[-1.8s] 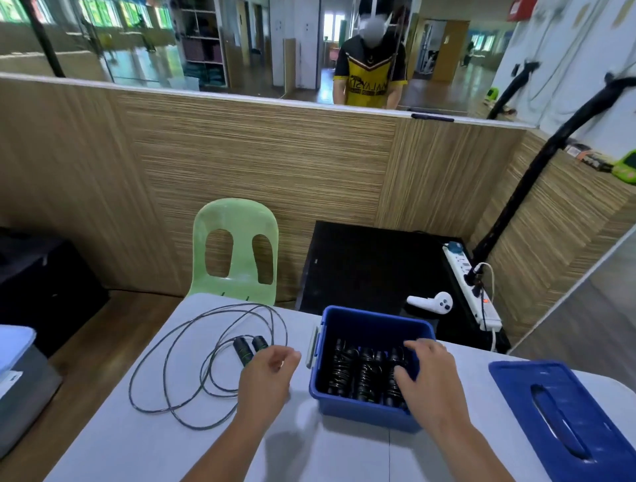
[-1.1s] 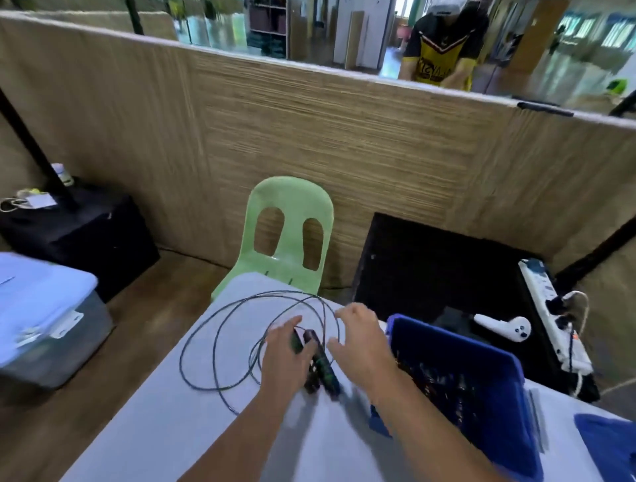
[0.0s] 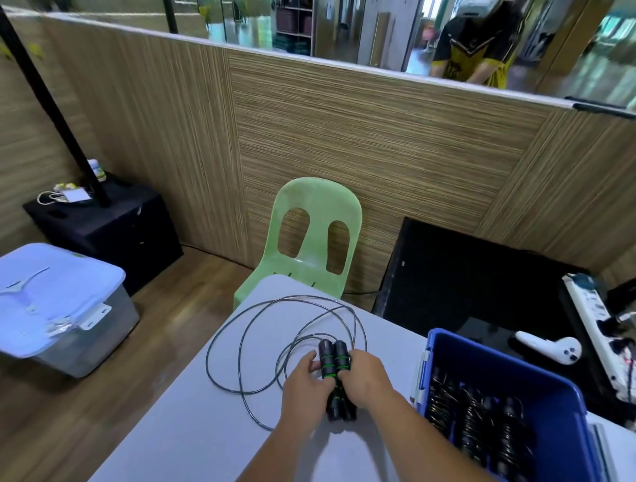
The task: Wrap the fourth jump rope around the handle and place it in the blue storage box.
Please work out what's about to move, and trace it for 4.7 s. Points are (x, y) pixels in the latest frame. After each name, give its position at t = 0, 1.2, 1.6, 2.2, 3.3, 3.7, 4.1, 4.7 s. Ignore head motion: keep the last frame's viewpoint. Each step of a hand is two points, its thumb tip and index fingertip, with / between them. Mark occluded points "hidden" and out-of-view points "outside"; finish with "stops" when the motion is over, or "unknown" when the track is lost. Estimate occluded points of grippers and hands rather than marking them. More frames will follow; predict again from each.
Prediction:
black jump rope with green-striped handles: (337, 380) outside hidden hidden hidden hidden hidden hidden
left hand: (330, 382)/(324, 353) (409, 479)/(408, 420) outside outside unknown
right hand: (346, 373)/(345, 370) (428, 364)/(373, 400) outside unknown

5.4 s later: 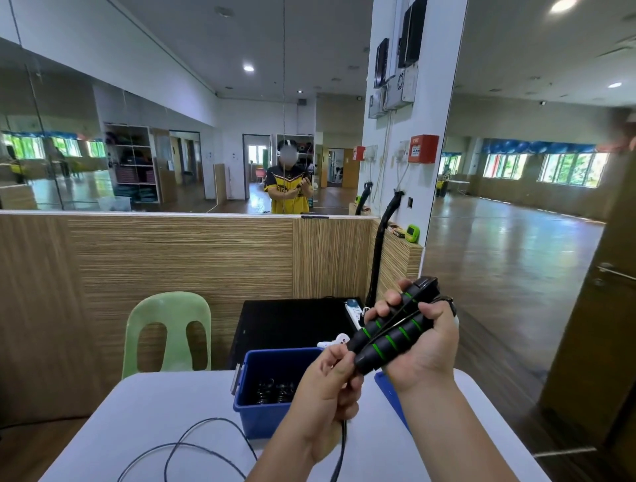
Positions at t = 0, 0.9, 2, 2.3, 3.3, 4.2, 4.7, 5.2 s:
black jump rope with green-striped handles: (396, 328) (385, 354) (392, 342) (383, 346) (363, 366) (371, 362) (366, 342) (360, 339)
left hand: (357, 356)/(354, 360) (352, 350)/(335, 362) (371, 370)/(368, 381) (366, 378)/(361, 396) (328, 362)/(319, 367) (346, 346)/(348, 364) (338, 348)/(356, 384) (349, 346)/(355, 396)
right hand: (412, 303)/(398, 282) (391, 310)/(387, 310) (405, 312)/(390, 315) (405, 314)/(391, 317) (376, 322)/(361, 330) (377, 321)/(369, 330) (366, 315)/(356, 327) (370, 308)/(359, 315)

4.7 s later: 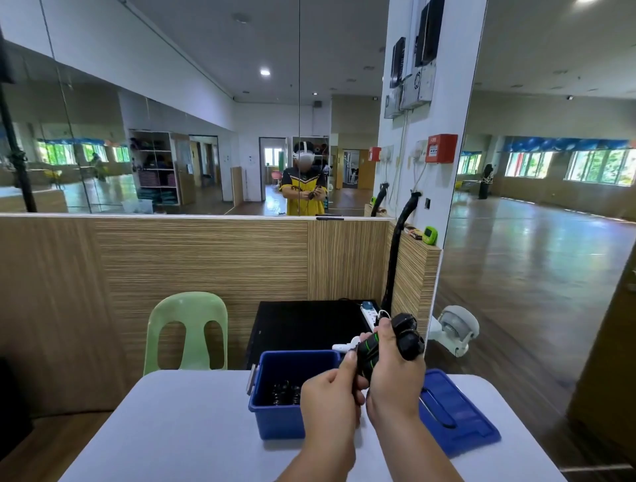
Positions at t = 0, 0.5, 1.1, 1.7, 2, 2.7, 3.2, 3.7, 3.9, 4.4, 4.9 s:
black jump rope with green-striped handles: (382, 348) (375, 345) (374, 347) (361, 343) (356, 346) (350, 343) (358, 361) (353, 384) (342, 380) (330, 359) (338, 357)
left hand: (353, 353)/(371, 390) (363, 351)/(369, 403) (364, 349)/(357, 340) (348, 342)/(343, 336) (342, 331)/(342, 345) (313, 316)/(323, 348) (328, 325)/(327, 351) (329, 343)/(336, 364) (320, 344)/(326, 369) (304, 329)/(307, 360) (308, 329)/(317, 360)
right hand: (381, 319)/(372, 331) (386, 313)/(374, 319) (404, 320)/(369, 317) (356, 327)/(339, 373) (344, 343)/(346, 381) (339, 382)/(350, 421) (369, 378)/(374, 388) (339, 335)/(368, 343) (347, 330)/(361, 353) (332, 373)/(335, 391) (326, 390)/(348, 410)

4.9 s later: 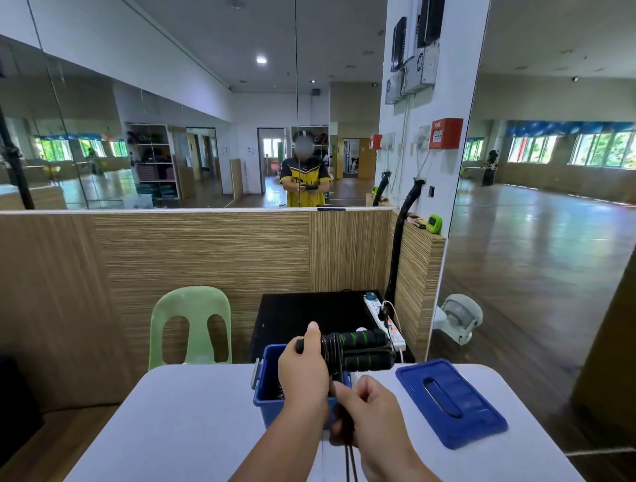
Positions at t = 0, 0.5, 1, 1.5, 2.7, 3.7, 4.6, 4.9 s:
black jump rope with green-striped handles: (344, 352) (347, 349) (350, 344) (375, 367) (353, 345) (355, 342) (364, 380) (365, 386)
left hand: (312, 324)/(322, 356) (315, 322)/(326, 347) (317, 317)/(329, 341) (348, 326)/(352, 349) (321, 317)/(329, 344) (320, 320)/(329, 345) (342, 341)/(346, 359) (342, 346)/(344, 367)
right hand: (332, 387)/(355, 407) (344, 376)/(340, 400) (352, 372)/(355, 397) (359, 326)/(385, 341) (357, 399)/(346, 392) (364, 402)/(351, 416) (375, 331)/(404, 331) (382, 321)/(389, 341)

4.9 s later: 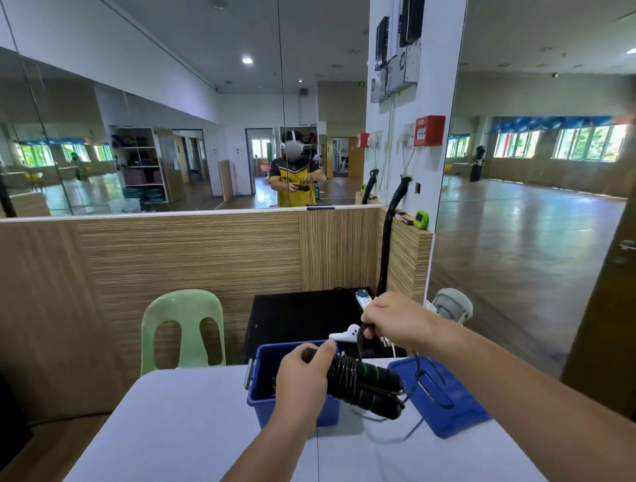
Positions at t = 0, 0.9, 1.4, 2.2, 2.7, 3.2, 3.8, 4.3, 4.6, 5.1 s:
black jump rope with green-striped handles: (354, 380) (341, 360) (334, 342) (357, 375) (332, 368) (340, 356) (355, 371) (360, 390) (374, 393) (361, 398)
left hand: (331, 341)/(334, 362) (316, 327)/(321, 353) (303, 318)/(310, 345) (331, 336)/(334, 357) (306, 335)/(311, 363) (304, 329)/(312, 354) (324, 341)/(332, 353) (333, 352)/(337, 362) (364, 425)/(384, 380) (353, 418)/(394, 385)
right hand: (369, 315)/(376, 334) (372, 325)/(382, 348) (351, 372)/(340, 392) (378, 358)/(393, 359) (358, 346)/(354, 359) (357, 400)/(362, 429) (387, 375)/(396, 381) (367, 360)/(366, 381) (375, 342)/(375, 376) (374, 360)/(372, 373)

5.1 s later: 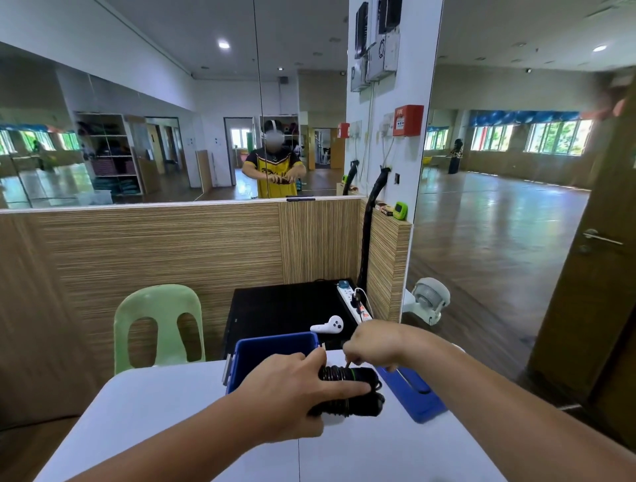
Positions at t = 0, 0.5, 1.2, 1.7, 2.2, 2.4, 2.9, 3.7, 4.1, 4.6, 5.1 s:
black jump rope with green-striped handles: (338, 391) (319, 374) (322, 355) (329, 352) (343, 394) (333, 386) (331, 384) (324, 396) (328, 390) (327, 391) (329, 380)
left hand: (330, 412)/(370, 376) (326, 393)/(344, 352) (335, 379)/(343, 328) (339, 369)/(348, 316) (350, 426)/(374, 368) (337, 406)/(359, 359) (332, 401)/(355, 367) (335, 409)/(346, 375) (346, 400)/(348, 375) (339, 407)/(344, 378) (338, 396)/(347, 369)
right hand: (351, 352)/(348, 365) (339, 349)/(340, 362) (349, 448)/(351, 464) (373, 428)/(382, 430) (351, 341)/(360, 342) (333, 329)/(353, 338) (348, 344)/(342, 349) (348, 381)/(348, 385) (334, 372)/(336, 384) (338, 381)/(335, 393) (335, 373)/(344, 387)

